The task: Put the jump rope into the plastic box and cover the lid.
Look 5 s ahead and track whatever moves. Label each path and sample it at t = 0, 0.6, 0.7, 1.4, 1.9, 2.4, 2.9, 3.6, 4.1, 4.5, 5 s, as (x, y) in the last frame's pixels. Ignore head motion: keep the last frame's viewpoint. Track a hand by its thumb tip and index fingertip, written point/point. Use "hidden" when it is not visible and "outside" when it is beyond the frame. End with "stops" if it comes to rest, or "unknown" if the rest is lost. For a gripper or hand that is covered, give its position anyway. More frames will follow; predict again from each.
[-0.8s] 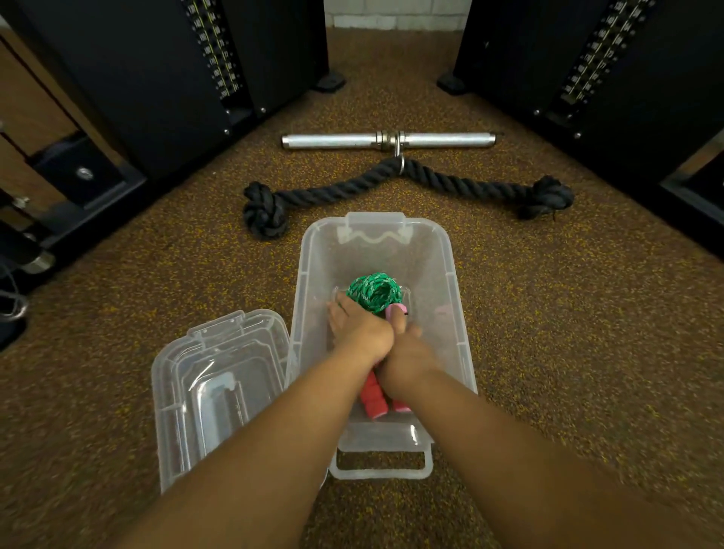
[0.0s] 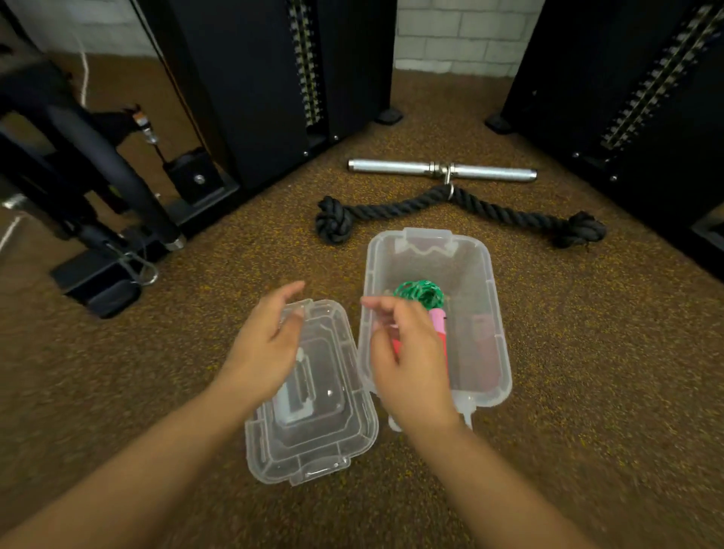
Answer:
clear plastic lid with white handle: (313, 391) (301, 386) (301, 386) (247, 386) (266, 389) (440, 327) (440, 314) (441, 320) stops
left hand: (301, 305)/(309, 275) (317, 444)/(297, 394) (318, 437)/(298, 394) (246, 396)/(249, 389) (223, 423)/(236, 386) (366, 373)/(374, 331) (376, 362)/(380, 328) (389, 361)/(368, 357) (443, 421)/(443, 352) (421, 402)/(444, 345) (421, 395)/(447, 348)
right hand: (376, 322)/(361, 299) (362, 446)/(371, 431) (359, 441)/(355, 436) (274, 462)/(266, 456) (366, 438)/(367, 415) (494, 391)/(495, 377) (499, 361)/(493, 347) (497, 367)/(496, 369) (487, 380)/(459, 399) (464, 405)/(525, 338) (461, 413)/(452, 346)

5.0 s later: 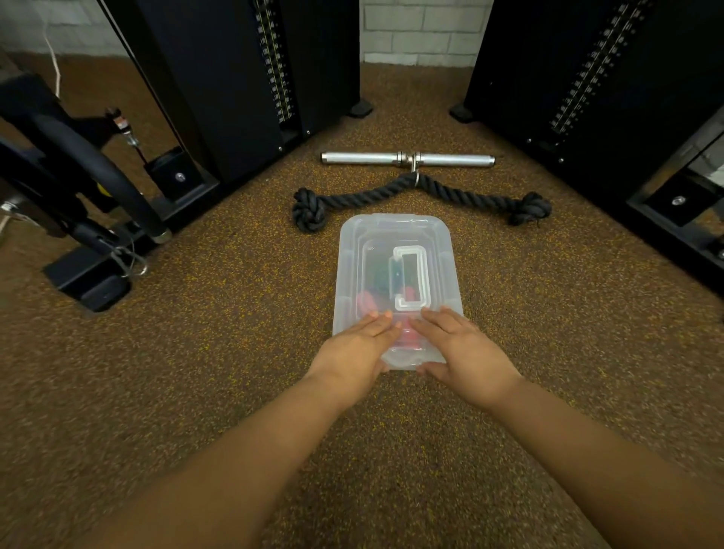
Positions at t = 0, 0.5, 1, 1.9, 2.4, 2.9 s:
clear plastic lid with white handle: (397, 288) (399, 292) (405, 367) stops
clear plastic box: (397, 299) (399, 304) (405, 376) stops
left hand: (383, 351)/(403, 310) (353, 342)/(343, 336) (358, 397)/(336, 382) (360, 276)/(363, 276) (374, 266)/(368, 257) (399, 279)/(390, 265)
right hand: (417, 363)/(408, 310) (460, 339)/(457, 332) (460, 381)/(455, 387) (414, 265)/(412, 265) (418, 270)/(413, 272) (409, 287)/(413, 278)

